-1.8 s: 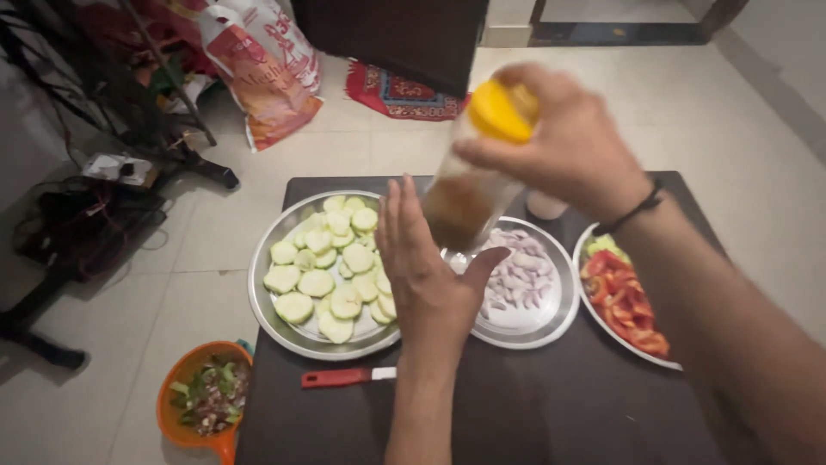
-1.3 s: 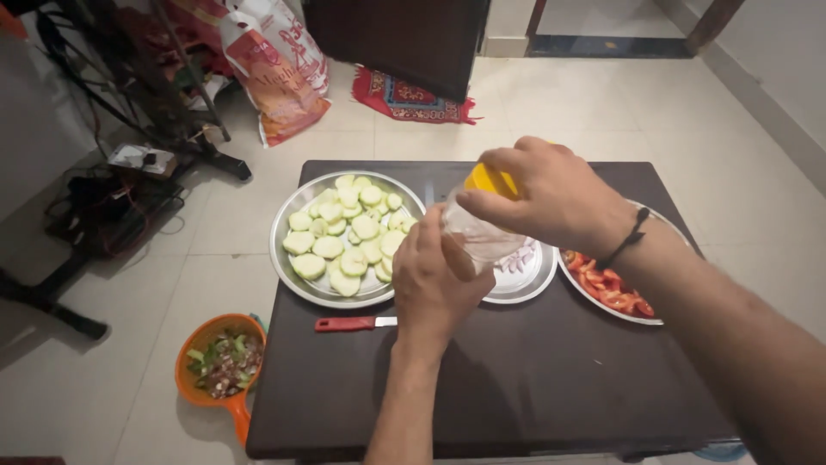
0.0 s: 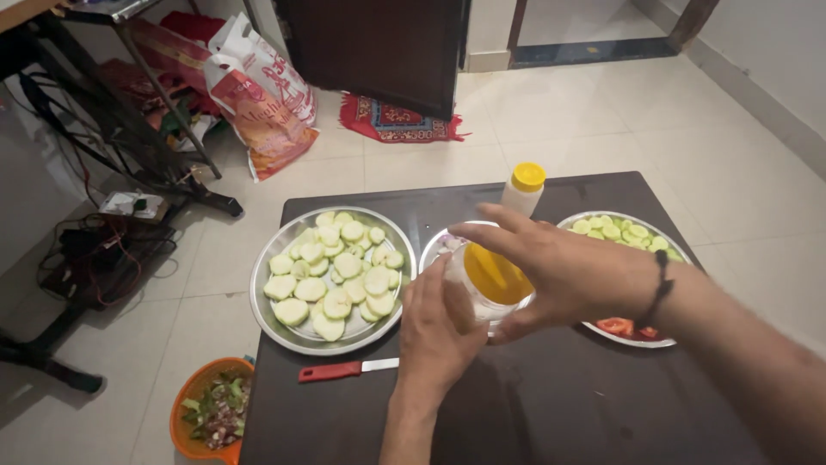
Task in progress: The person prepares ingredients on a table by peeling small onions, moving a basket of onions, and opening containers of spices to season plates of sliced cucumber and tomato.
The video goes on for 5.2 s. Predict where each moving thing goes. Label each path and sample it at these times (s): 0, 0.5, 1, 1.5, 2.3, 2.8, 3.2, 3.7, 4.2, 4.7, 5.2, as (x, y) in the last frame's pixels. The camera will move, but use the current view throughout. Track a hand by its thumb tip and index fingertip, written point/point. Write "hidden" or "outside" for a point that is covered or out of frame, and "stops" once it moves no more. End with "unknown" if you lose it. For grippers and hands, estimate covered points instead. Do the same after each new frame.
large clear jar of brown spice: (475, 292) (465, 281) (609, 292) (727, 329) (558, 306) (528, 297) (520, 294) (530, 297) (509, 275) (501, 272) (497, 271)
large yellow jar lid: (498, 271) (550, 263) (647, 311) (728, 357) (740, 360) stops
small reddish spice spoon: hidden hidden hidden hidden (553, 306) (528, 294) (524, 278) (526, 275) (528, 272) (523, 267) (523, 267)
left hand: (489, 320)/(443, 253) (472, 312)/(426, 251) (603, 326)/(552, 254) (700, 367)/(662, 279) (540, 318)/(528, 265) (523, 311)/(498, 259) (516, 302)/(487, 257) (514, 302)/(514, 265) (492, 301)/(466, 243) (488, 293)/(454, 240) (479, 292)/(450, 240)
right hand: (497, 338)/(454, 230) (545, 279)/(564, 239) (646, 323)/(681, 326) (716, 380)/(743, 362) (595, 331)/(576, 333) (558, 309)/(541, 308) (558, 302)/(541, 295) (526, 316)/(514, 303) (570, 285)/(557, 274) (574, 280)/(560, 271) (574, 279)/(559, 270)

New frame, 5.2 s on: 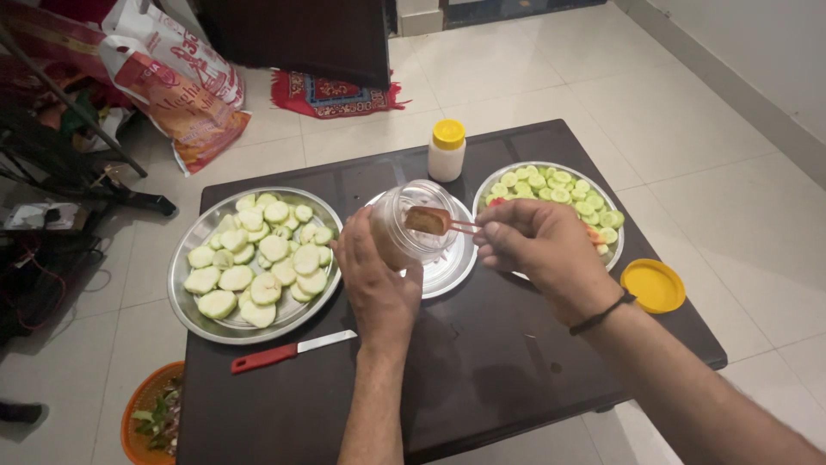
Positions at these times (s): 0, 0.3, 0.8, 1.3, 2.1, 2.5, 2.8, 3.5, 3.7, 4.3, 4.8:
large clear jar of brown spice: (408, 229) (404, 226) (384, 188) (342, 137) stops
small reddish spice spoon: (444, 223) (442, 222) (425, 175) (453, 144) (421, 208) (396, 222) (392, 223) (401, 227) (412, 227) (386, 217) (372, 219)
left hand: (408, 255)/(366, 205) (411, 256)/(363, 205) (410, 221)/(342, 177) (379, 165)/(308, 137) (411, 221)/(425, 239) (398, 231)/(408, 241) (392, 232)/(402, 242) (394, 229)/(393, 227) (405, 228)/(403, 231) (373, 234)/(379, 235) (360, 234)/(367, 237)
right hand: (491, 228)/(479, 221) (488, 231)/(476, 229) (469, 192)/(459, 187) (490, 166)/(482, 161) (453, 227)/(446, 223) (420, 252)/(414, 248) (412, 256)/(409, 248) (427, 207)/(418, 212) (433, 213)/(422, 215) (427, 201)/(423, 203) (430, 194)/(431, 194)

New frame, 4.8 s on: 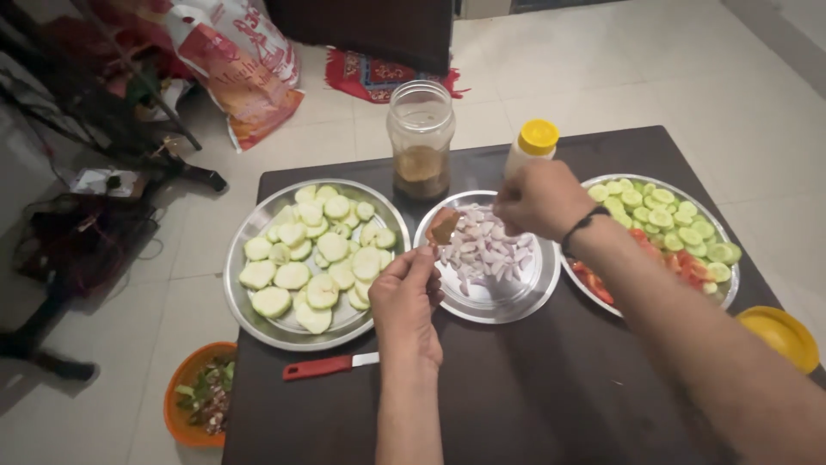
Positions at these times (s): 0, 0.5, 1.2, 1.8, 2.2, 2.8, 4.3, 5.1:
small reddish spice spoon: (440, 232) (446, 229) (517, 238) (578, 238) stops
left hand: (426, 249)/(432, 252) (433, 245)/(438, 246) (504, 250)/(513, 255) (563, 251)/(572, 258) (570, 250)/(579, 256) stops
right hand: (504, 208)/(505, 207) (503, 189)/(498, 194) (634, 182)/(637, 181) (651, 246)/(651, 244) (664, 239)/(664, 242) (698, 255)/(695, 251) (687, 148)/(675, 150) (745, 194)/(725, 188)

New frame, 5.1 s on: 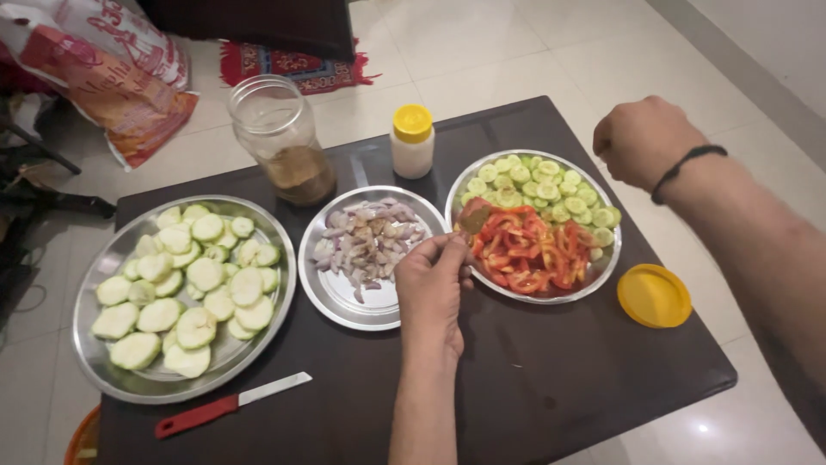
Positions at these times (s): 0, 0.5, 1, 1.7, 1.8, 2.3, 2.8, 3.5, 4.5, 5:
small reddish spice spoon: (470, 223) (465, 223) (453, 221) (456, 226) (454, 225) (447, 230) (442, 228) (358, 247) (357, 244) (340, 231)
left hand: (461, 237)/(471, 238) (454, 237)/(464, 239) (443, 235)/(453, 235) (444, 238)/(455, 242) (442, 239)/(453, 244) (435, 242)/(447, 249) (429, 241)/(440, 246) (348, 250)/(347, 246) (342, 252)/(349, 248) (326, 246)/(334, 244)
right hand: (617, 155)/(602, 151) (603, 126)/(587, 122) (535, 199)/(529, 203) (536, 184)/(537, 187) (568, 182)/(555, 183) (545, 212)/(536, 200) (548, 180)/(539, 147) (386, 215)/(377, 222) (386, 223)/(378, 225) (404, 193)/(406, 190)

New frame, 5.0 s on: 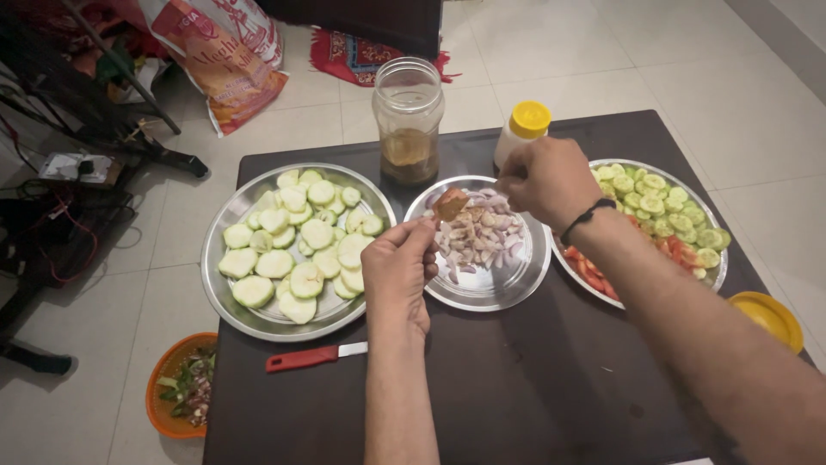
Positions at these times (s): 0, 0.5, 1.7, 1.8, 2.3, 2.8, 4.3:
small reddish spice spoon: (445, 211) (481, 214) (504, 217) (492, 201) (405, 45) hidden hidden
left hand: (430, 222)/(436, 222) (466, 226)/(472, 228) (489, 225)/(495, 231) (471, 214)/(479, 217) (397, 60)/(386, 63) (388, 73)/(389, 65) (400, 97)/(376, 59)
right hand: (506, 184)/(507, 182) (636, 171)/(632, 158) (632, 191)/(625, 176) (606, 176)/(606, 168) (430, 57)/(422, 43) (417, 71)/(389, 60) (415, 98)/(405, 73)

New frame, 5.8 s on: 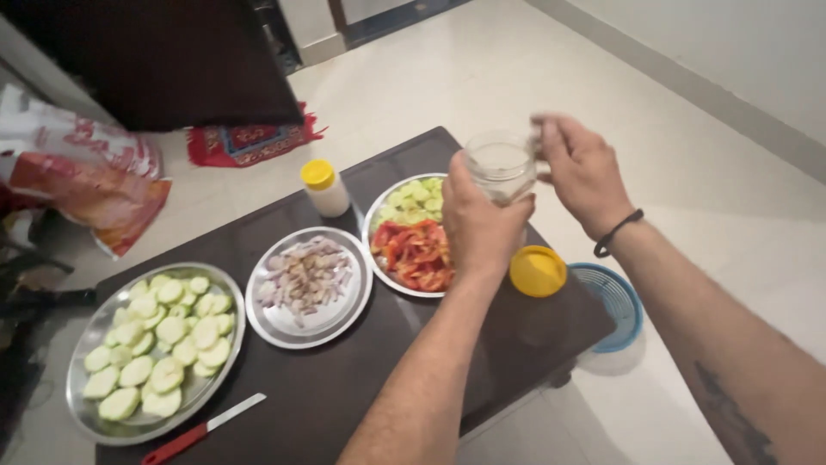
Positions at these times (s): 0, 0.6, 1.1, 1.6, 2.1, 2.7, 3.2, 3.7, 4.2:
large clear jar of brown spice: (498, 178) (484, 185) (462, 198) (416, 216) (382, 227) (356, 219) (275, 223) (209, 218) (203, 225)
large yellow jar lid: (538, 271) (536, 235) (477, 167) (424, 188) (390, 201) (367, 192) (263, 202) (209, 193) (184, 193)
left hand: (530, 196)/(461, 149) (511, 200)/(446, 158) (490, 217)/(432, 158) (441, 233)/(392, 167) (414, 230)/(361, 174) (390, 229)/(330, 178) (316, 224)/(246, 184) (250, 218)/(184, 179) (238, 216)/(159, 201)
right hand: (543, 138)/(535, 128) (528, 260)/(528, 206) (486, 205)/(465, 132) (446, 217)/(392, 157) (404, 233)/(355, 180) (362, 212)/(376, 168) (260, 232)/(260, 180) (223, 221)/(210, 160) (221, 185)/(217, 169)

